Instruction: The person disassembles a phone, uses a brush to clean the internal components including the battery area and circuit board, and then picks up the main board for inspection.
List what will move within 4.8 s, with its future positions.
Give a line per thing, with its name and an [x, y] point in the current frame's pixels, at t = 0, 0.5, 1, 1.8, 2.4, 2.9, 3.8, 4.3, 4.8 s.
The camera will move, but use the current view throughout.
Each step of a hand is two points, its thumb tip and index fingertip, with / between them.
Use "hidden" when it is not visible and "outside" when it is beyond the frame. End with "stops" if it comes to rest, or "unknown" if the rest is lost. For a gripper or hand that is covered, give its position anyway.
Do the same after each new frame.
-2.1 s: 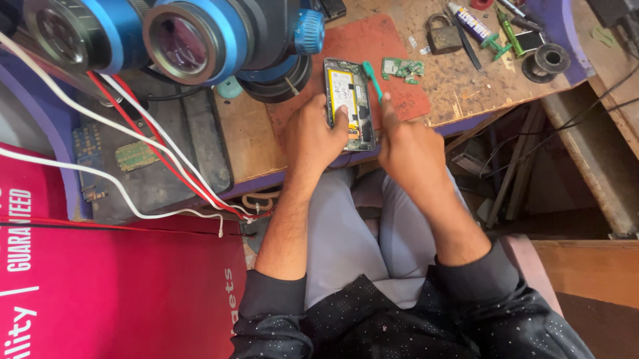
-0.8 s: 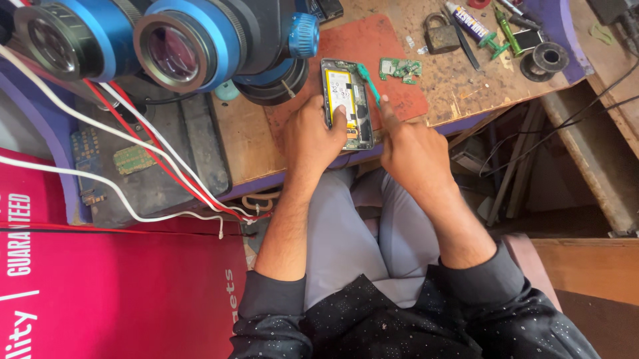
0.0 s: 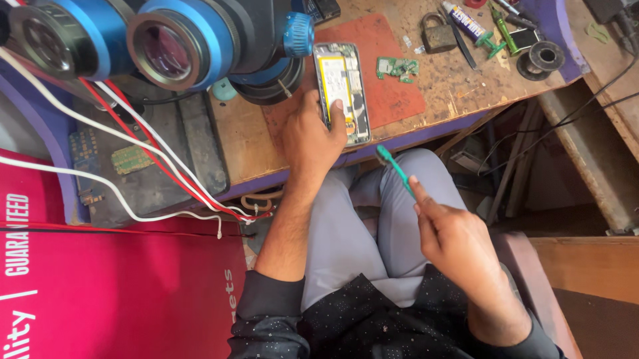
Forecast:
opened phone with yellow-edged battery: [341, 94] [341, 84] [342, 86] [343, 90] [352, 115] [348, 134] [354, 136] [350, 132] [354, 143]
green toothbrush: [404, 179] [375, 175] [395, 163] [387, 177] [418, 166] [407, 161] [388, 118] [364, 115] [426, 122]
left hand: [340, 101]/[329, 98] [343, 99]/[327, 98] [343, 100]/[327, 99] [358, 115]/[326, 88] [336, 107]/[325, 87] [344, 108]/[333, 107] [356, 114]/[349, 101] [354, 110]/[345, 99] [358, 116]/[359, 111]
right hand: [419, 213]/[410, 179] [391, 211]/[384, 174] [400, 202]/[398, 168] [404, 207]/[393, 174] [430, 197]/[426, 165] [415, 192]/[414, 159] [390, 159]/[393, 122] [378, 159]/[373, 119] [436, 155]/[440, 133]

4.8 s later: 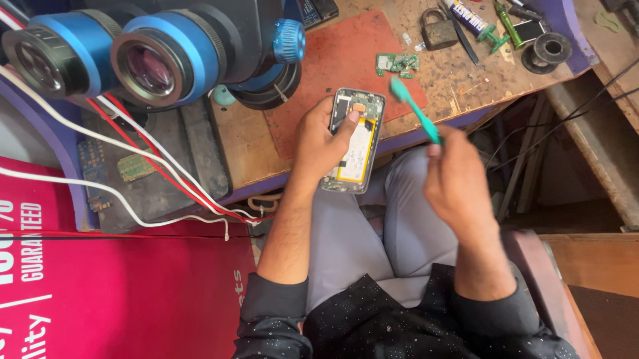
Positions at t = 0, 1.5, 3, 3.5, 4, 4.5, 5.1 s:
opened phone with yellow-edged battery: [352, 142] [396, 215] [310, 105] [311, 113] stops
green toothbrush: [423, 119] [478, 180] [432, 22] [442, 78] stops
green main circuit board: [396, 63] [396, 63] [393, 57] [398, 112] [363, 166] [399, 177] [418, 181]
small narrow green circuit board: [406, 74] [406, 74] hidden [421, 105] [425, 162] [436, 186] [466, 201]
left hand: [356, 114]/[357, 109] [413, 199]/[401, 192] [297, 100]/[293, 92] [328, 112]/[320, 102] [364, 165]/[364, 137] [391, 182]/[394, 157] [392, 195]/[393, 153]
right hand: [436, 151]/[439, 130] [423, 184]/[485, 184] [407, 65]/[409, 43] [411, 115]/[407, 98] [420, 164]/[421, 162] [437, 188]/[445, 180] [477, 201]/[489, 184]

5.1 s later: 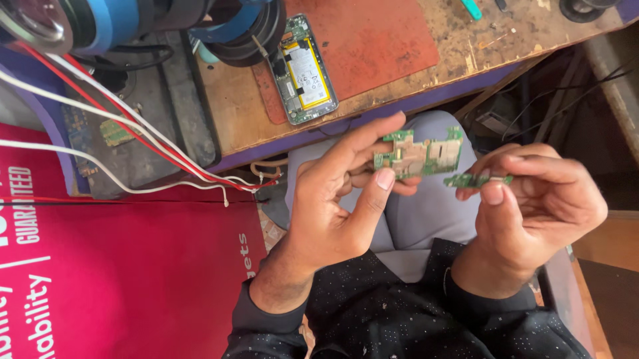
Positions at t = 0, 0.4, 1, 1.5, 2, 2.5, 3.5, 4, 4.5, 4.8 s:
green main circuit board: [420, 155] [410, 155] [419, 163] [405, 152] [409, 150] [402, 149] [412, 164] [427, 161] [428, 165] [426, 167]
small narrow green circuit board: [477, 181] [442, 197] [437, 192] [453, 193] [489, 181] [447, 176] [441, 186] [441, 185] [447, 184] [439, 185]
left hand: [389, 170]/[393, 121] [393, 177]/[397, 124] [398, 187]/[401, 136] [393, 172]/[396, 117] [393, 173]/[391, 124] [403, 176]/[386, 129] [392, 177]/[414, 134] [394, 189]/[411, 136] [414, 195]/[415, 137] [408, 189]/[415, 139]
right hand: [490, 181]/[507, 161] [462, 192]/[477, 174] [458, 190]/[484, 181] [481, 192]/[477, 167] [488, 174]/[491, 166] [443, 190]/[481, 151] [438, 192]/[480, 174] [446, 186]/[479, 176] [447, 188]/[478, 179] [449, 183]/[483, 171]

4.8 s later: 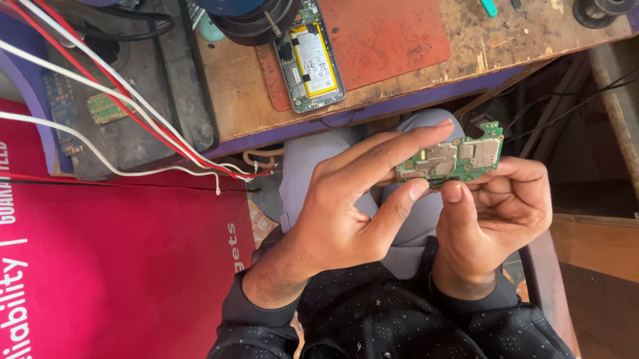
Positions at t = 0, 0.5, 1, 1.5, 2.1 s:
green main circuit board: [449, 159] [442, 156] [444, 133] [455, 129] [448, 135]
small narrow green circuit board: [448, 179] [447, 178] [458, 151] hidden hidden
left hand: [420, 183]/[432, 130] [413, 177]/[433, 119] [428, 160]/[435, 101] [441, 156]/[446, 88] [442, 155]/[443, 122]
right hand: [456, 179]/[491, 168] [454, 178]/[493, 165] [468, 153]/[479, 152] [475, 148]/[488, 144] [470, 147]/[479, 142]

